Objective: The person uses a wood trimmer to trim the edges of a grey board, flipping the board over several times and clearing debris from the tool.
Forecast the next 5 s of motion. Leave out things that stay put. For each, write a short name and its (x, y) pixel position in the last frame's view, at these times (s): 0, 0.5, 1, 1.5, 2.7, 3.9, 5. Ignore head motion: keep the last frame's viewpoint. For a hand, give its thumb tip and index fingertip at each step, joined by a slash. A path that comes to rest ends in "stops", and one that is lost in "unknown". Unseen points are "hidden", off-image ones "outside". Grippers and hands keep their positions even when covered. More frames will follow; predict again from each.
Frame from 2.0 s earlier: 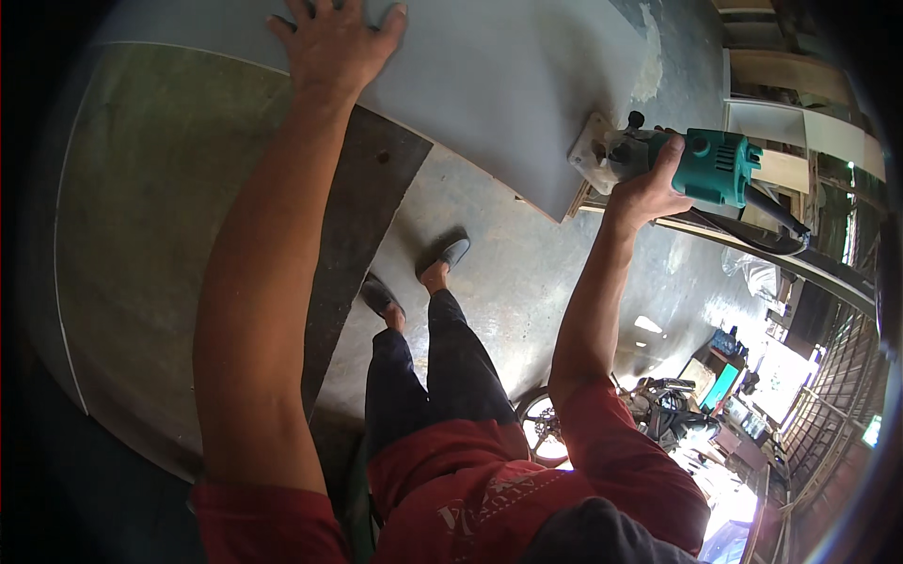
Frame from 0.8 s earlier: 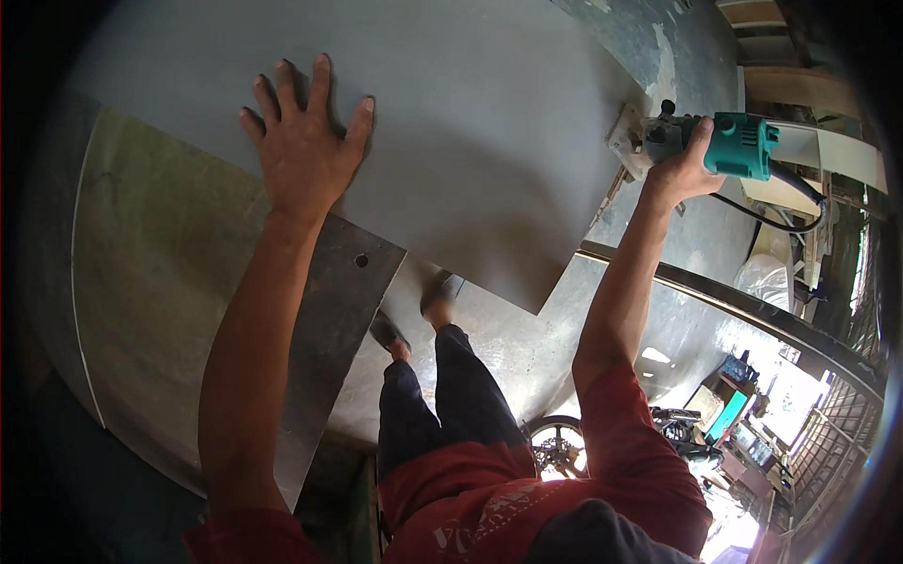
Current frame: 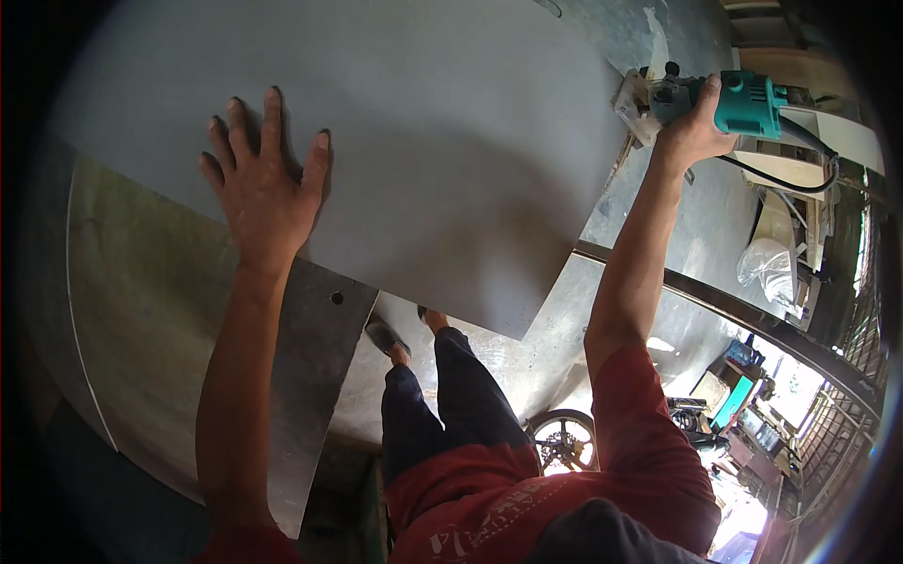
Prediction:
teal electric wood trimmer: (713, 104) (711, 99) (734, 210) (668, 340) (756, 173) outside (681, 18)
left hand: (321, 137)/(278, 89) (313, 157)/(265, 109) (298, 154)/(257, 116) (477, 402)/(468, 402) (489, 281)/(488, 242) (515, 273)/(504, 286) (476, 117)/(411, 133)
right hand: (713, 80)/(717, 83) (710, 75)/(715, 80) (732, 183)/(736, 183) (662, 333)/(669, 326) (739, 169)/(748, 155) outside (676, 33)/(658, 11)

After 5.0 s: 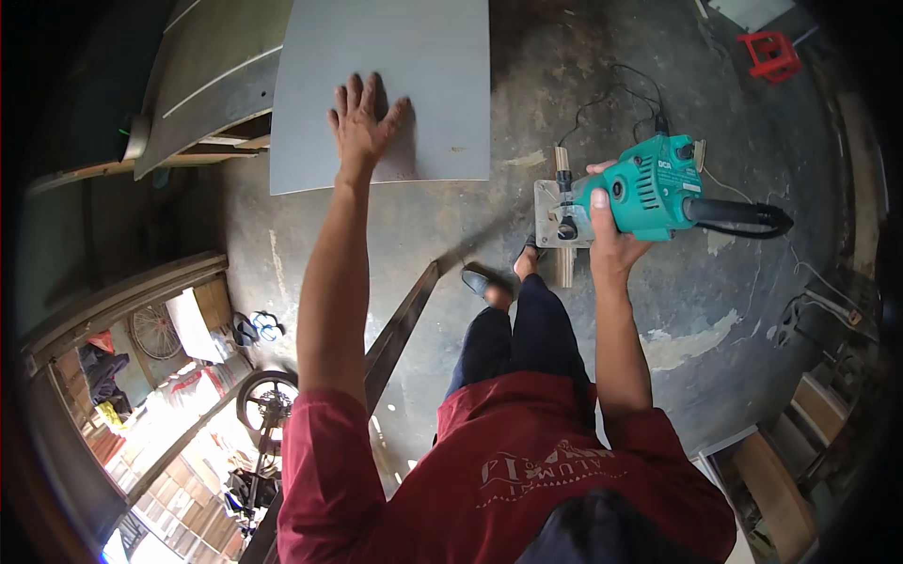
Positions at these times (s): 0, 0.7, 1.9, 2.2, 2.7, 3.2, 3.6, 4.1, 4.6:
teal electric wood trimmer: (635, 195) (549, 136) (537, 148) (525, 186) (536, 87) outside outside outside outside
left hand: (411, 104)/(378, 75) (407, 51)/(360, 31) unknown
right hand: (595, 188)/(615, 166) (506, 131)/(534, 109) (494, 143)/(519, 117) (484, 182)/(516, 145) (496, 80)/(524, 59) outside outside outside outside

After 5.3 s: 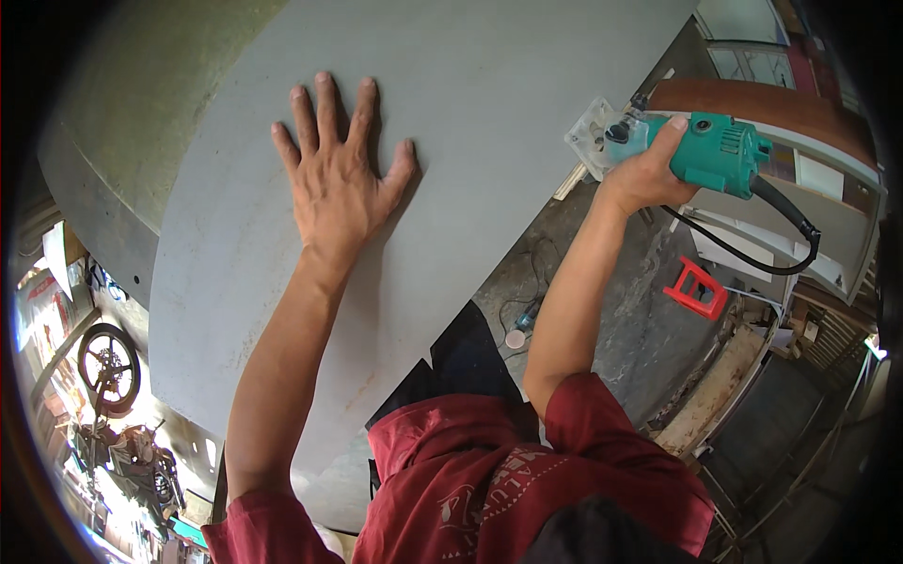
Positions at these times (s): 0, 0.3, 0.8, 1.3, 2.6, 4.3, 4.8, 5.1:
teal electric wood trimmer: (684, 147) (698, 112) (712, 71) (715, 78) (734, 38) (740, 23) stops
left hand: (401, 144)/(371, 83) (389, 153)/(363, 89) (380, 164)/(353, 98) (532, 31)/outside (564, 31)/outside (558, 37)/outside stops
right hand: (682, 117)/(691, 123) (696, 84)/(709, 92) (710, 47)/(720, 57) (711, 54)/(713, 61) (732, 18)/(732, 27) (741, 6)/(751, 22) stops

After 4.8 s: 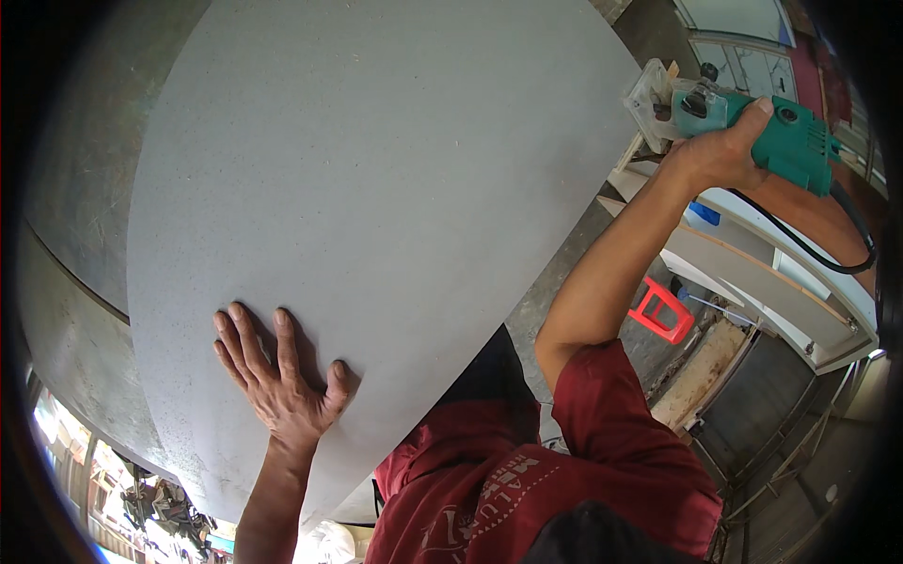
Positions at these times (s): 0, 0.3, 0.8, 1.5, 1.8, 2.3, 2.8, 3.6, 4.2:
teal electric wood trimmer: (745, 130) (745, 125) (745, 133) (576, 305) (576, 306) (598, 252) (604, 243) (557, 437) (594, 403)
left hand: (337, 360)/(280, 306) (339, 360)/(282, 307) (318, 343)/(269, 294) (569, 97)/(596, 56) (586, 77)/(585, 52) (401, 380)/(379, 370) (341, 468)/(327, 445) (550, 449)/(519, 449) (541, 469)/(531, 463)
right hand: (761, 102)/(764, 111) (761, 97)/(766, 105) (767, 121)/(762, 121) (573, 298)/(575, 289) (573, 303)/(577, 294) (591, 262)/(594, 247) (596, 265)/(602, 233) (561, 440)/(554, 434) (596, 399)/(579, 410)

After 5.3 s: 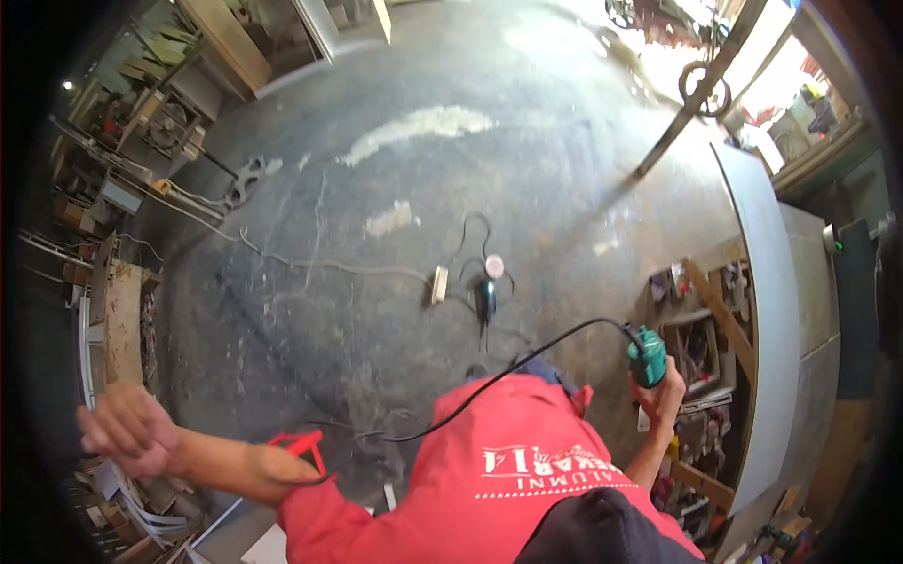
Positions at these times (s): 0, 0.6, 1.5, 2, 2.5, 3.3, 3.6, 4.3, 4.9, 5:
teal electric wood trimmer: (648, 367) (586, 316) (500, 332) (460, 303) (488, 335) (549, 451) (564, 486) (610, 499) (639, 520) (640, 526)
left hand: (91, 440)/(112, 452) (286, 372)/(287, 362) (304, 387)/(308, 386) (327, 411)/(331, 412) (320, 364)/(325, 364) (379, 299)/(384, 296) (428, 334)/(438, 334) (501, 301)/(496, 303) (733, 448)/(733, 443) (726, 485)/(731, 480)
right hand: (636, 375)/(657, 362) (580, 324)/(597, 314) (482, 330)/(502, 335) (443, 305)/(470, 305) (469, 337)/(499, 343) (535, 446)/(549, 458) (557, 479)/(563, 492) (607, 492)/(607, 506) (639, 515)/(634, 524) (640, 521)/(634, 529)

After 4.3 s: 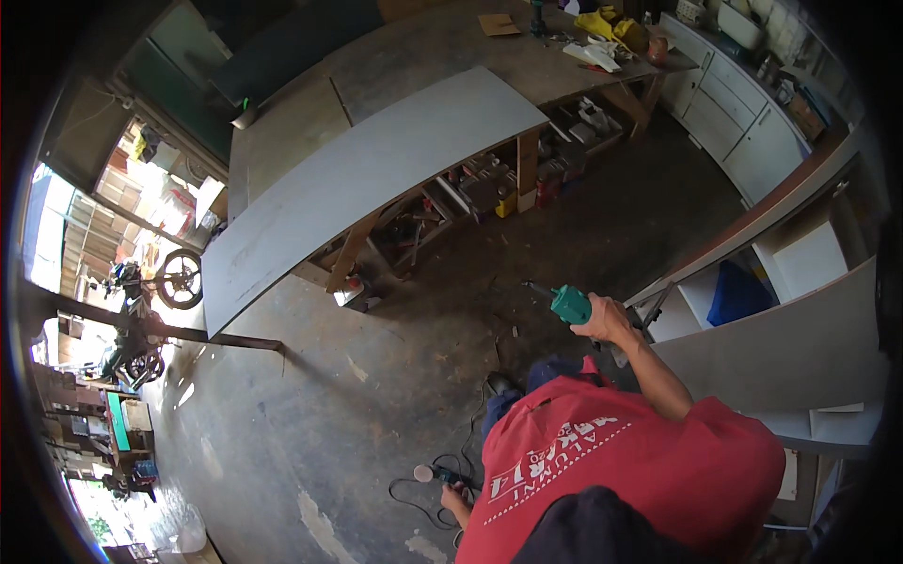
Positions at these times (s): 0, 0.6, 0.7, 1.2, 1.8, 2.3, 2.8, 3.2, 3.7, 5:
teal electric wood trimmer: (581, 310) (592, 224) (598, 213) (611, 192) (605, 203) (597, 183) (575, 143) (571, 126) (570, 130) (531, 75)
long grey board: (353, 176) (353, 176) (353, 176) (377, 191) (368, 200) (394, 171) stops
left hand: (446, 481)/(451, 481) (461, 183)/(456, 184) (507, 148)/(499, 143) (515, 121)/(493, 106) (469, 94)/(458, 91) (514, 132)/(506, 117) (554, 157)/(548, 155) (541, 125)/(537, 121) (543, 133)/(533, 127) (570, 273)/(567, 285)
right hand: (574, 326)/(591, 303) (587, 230)/(600, 222) (593, 219)/(605, 213) (609, 193)/(617, 189) (602, 203)/(609, 198) (596, 186)/(601, 177) (581, 146)/(577, 137) (580, 135)/(563, 120) (580, 140)/(559, 123) (542, 73)/(522, 73)

